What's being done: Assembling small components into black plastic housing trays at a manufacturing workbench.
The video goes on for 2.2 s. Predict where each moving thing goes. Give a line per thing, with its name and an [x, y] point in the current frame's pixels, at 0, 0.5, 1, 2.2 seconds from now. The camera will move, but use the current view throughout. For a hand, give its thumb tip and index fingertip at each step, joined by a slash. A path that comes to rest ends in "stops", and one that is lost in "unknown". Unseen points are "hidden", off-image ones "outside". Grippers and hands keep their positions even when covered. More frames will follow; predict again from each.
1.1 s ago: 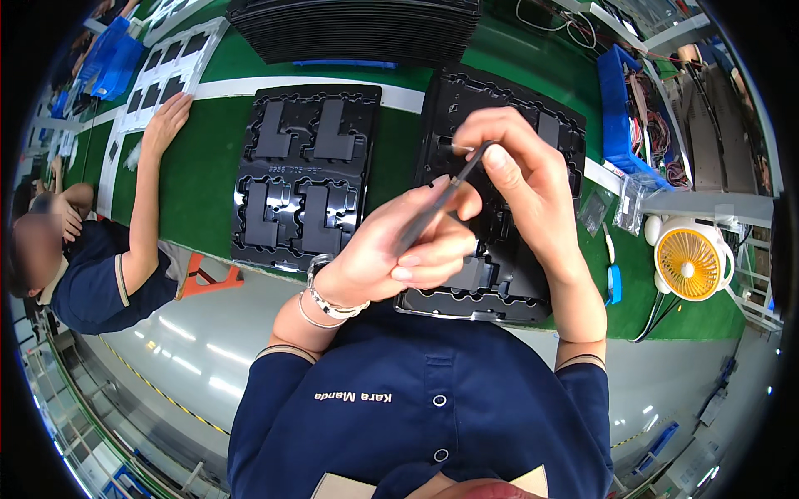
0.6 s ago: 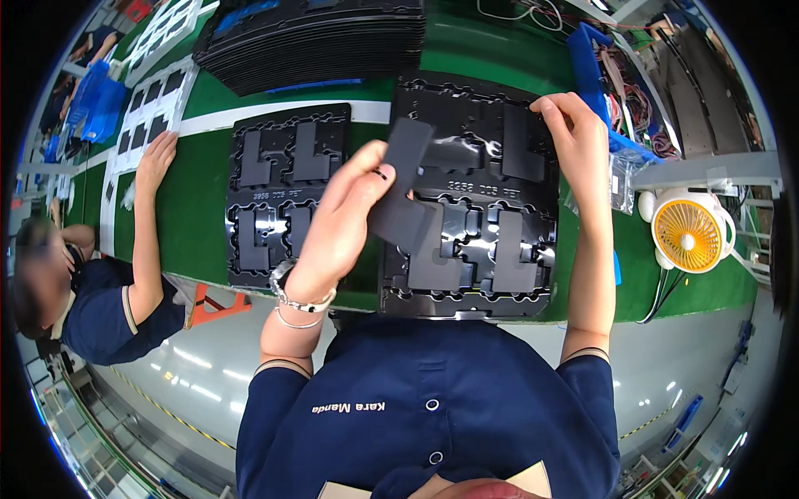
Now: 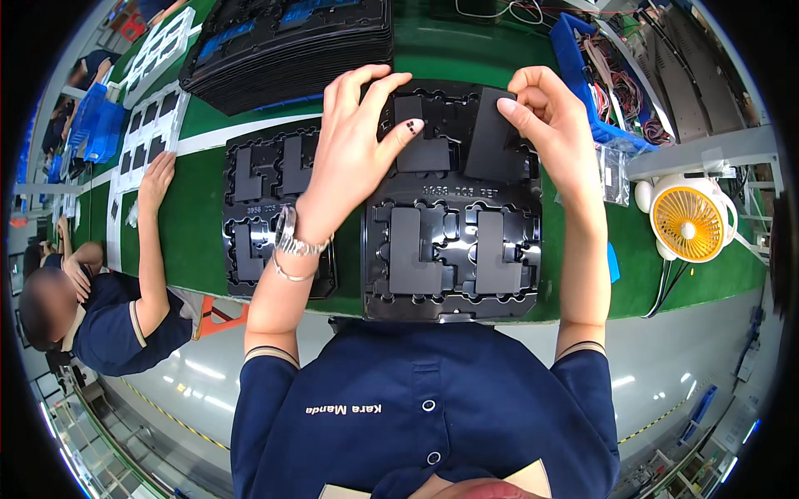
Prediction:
black L-shaped battery: [494, 140] [392, 157] [401, 161] [399, 198]
left hand: [414, 123]/[407, 81] [416, 168]/[419, 158] [422, 177]/[411, 152] [420, 169]/[436, 225]
right hand: [498, 107]/[510, 95] [439, 152]/[438, 149] [431, 164]/[435, 156] [441, 150]/[452, 150]

